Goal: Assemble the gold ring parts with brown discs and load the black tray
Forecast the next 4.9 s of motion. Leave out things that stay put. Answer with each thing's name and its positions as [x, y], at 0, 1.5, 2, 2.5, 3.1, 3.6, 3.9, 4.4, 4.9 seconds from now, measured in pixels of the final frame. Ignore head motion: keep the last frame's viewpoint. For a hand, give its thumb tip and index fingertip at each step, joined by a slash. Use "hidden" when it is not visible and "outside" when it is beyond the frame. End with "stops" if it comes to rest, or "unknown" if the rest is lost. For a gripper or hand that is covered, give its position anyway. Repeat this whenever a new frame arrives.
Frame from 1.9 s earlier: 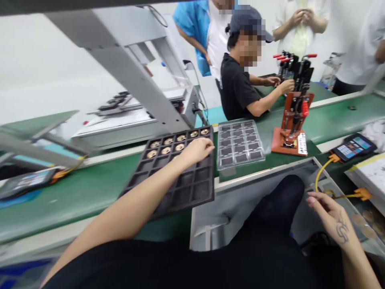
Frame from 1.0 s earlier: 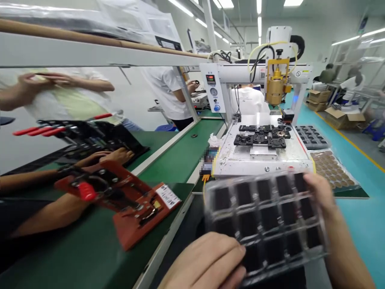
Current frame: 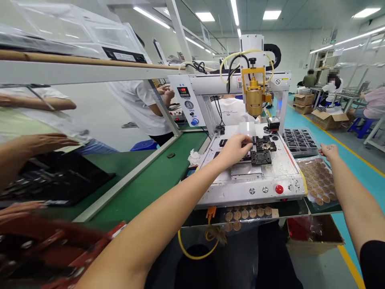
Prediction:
gold ring part: [266, 146] [234, 235] [237, 231] [240, 230] [233, 251] [234, 257] [236, 259] [240, 259] [241, 256]
brown disc: hidden hidden hidden [256, 238] [246, 240] [241, 256] [229, 265] [229, 267] [230, 261]
left hand: [251, 144]/[252, 143] [235, 244]/[237, 233] [234, 243]/[237, 232] [240, 244]/[241, 234] [222, 255]/[232, 240] [219, 268]/[231, 243] [219, 270]/[231, 246] [223, 272]/[234, 247] [229, 276]/[234, 245]
right hand: [317, 137]/[319, 137] [243, 224]/[239, 224] [242, 224]/[239, 225] [259, 241]/[258, 241] [245, 238]/[251, 236] [241, 251]/[248, 259] [230, 261]/[238, 266] [232, 259]/[241, 266] [233, 266]/[235, 259]

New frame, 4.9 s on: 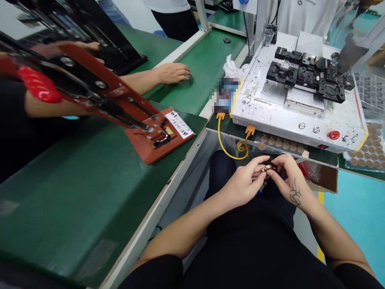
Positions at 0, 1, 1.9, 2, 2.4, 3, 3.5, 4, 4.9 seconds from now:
gold ring part: [268, 168] [261, 165] [225, 139] [214, 135] [188, 125] [166, 126] [153, 135] [157, 136] [157, 136]
brown disc: [268, 167] [261, 165] [225, 139] [214, 135] hidden hidden hidden hidden hidden
gold ring part: [161, 140] [161, 140] [161, 140] [161, 140] [161, 140] [154, 134] [3, 176] outside hidden
red toggle press lever: [40, 85] [40, 85] [34, 96] outside outside outside outside hidden [32, 74]
left hand: [268, 175]/[272, 159] [263, 171]/[263, 168] [98, 85]/[38, 117] unknown
right hand: [269, 170]/[270, 167] [261, 166]/[263, 169] [224, 149]/[220, 134] [214, 144]/[210, 129] [189, 131]/[187, 122] [169, 130]/[169, 123] [153, 130]/[162, 125] unknown

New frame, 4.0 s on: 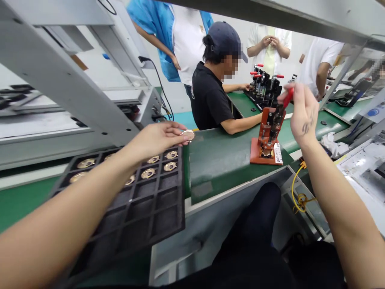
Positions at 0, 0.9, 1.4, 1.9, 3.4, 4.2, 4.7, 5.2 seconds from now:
gold ring part: [188, 135] hidden hidden hidden hidden hidden hidden [114, 202]
red toggle press lever: [289, 96] [281, 124] [281, 124] [281, 124] [281, 124] [282, 131] [285, 127] [277, 92]
right hand: [293, 100]/[278, 94] [293, 179]/[293, 159] [288, 208]/[282, 208] outside unknown

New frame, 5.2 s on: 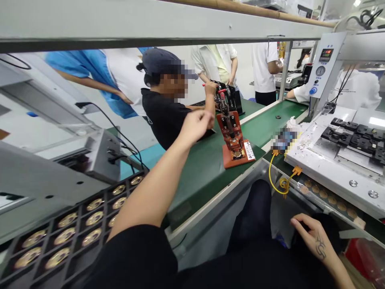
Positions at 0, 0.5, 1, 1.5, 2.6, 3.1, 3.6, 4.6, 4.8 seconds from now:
gold ring part: [237, 154] [237, 152] [267, 185] [279, 189] [148, 177] outside [53, 263] hidden hidden
brown disc: hidden hidden [267, 185] [279, 189] [150, 176] hidden hidden hidden hidden
left hand: [217, 115]/[216, 120] [241, 155]/[239, 154] [266, 193]/[271, 185] [278, 192]/[276, 185] [152, 180]/[148, 180] [19, 275]/[1, 282] [108, 208]/[106, 210] [267, 191]/[265, 185] [267, 191]/[266, 185]
right hand: [291, 220]/[292, 227] [285, 216]/[287, 224] [282, 191]/[275, 188] [284, 188]/[281, 190] unknown

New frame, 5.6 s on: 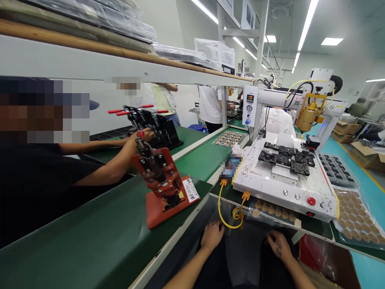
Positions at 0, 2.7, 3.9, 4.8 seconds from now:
clear tray of gold rings: [229, 139] [224, 142] outside outside
gold ring part: hidden [241, 153] [140, 237] [110, 271]
left hand: [222, 226]/[224, 225] [229, 154]/[223, 153] [110, 281]/outside [101, 283]/[129, 263]

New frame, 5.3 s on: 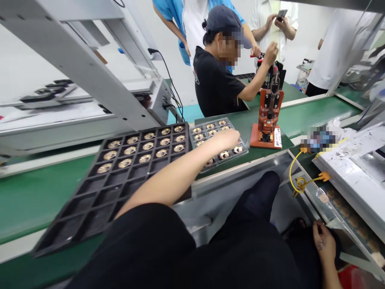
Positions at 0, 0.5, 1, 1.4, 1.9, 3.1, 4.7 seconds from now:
gold ring part: [238, 149] [238, 149] [238, 149] [236, 148] [355, 190] outside hidden
left hand: [238, 133]/[234, 134] [234, 158]/[230, 159] [237, 153]/[231, 152] [234, 150]/[232, 149] [329, 188]/[330, 192] [323, 183]/[330, 187] [227, 144]/[224, 145]
right hand: [314, 224]/[314, 224] [313, 227]/[313, 226] [299, 218]/[298, 218] [298, 216]/[295, 213] [326, 195]/[334, 181] outside unknown

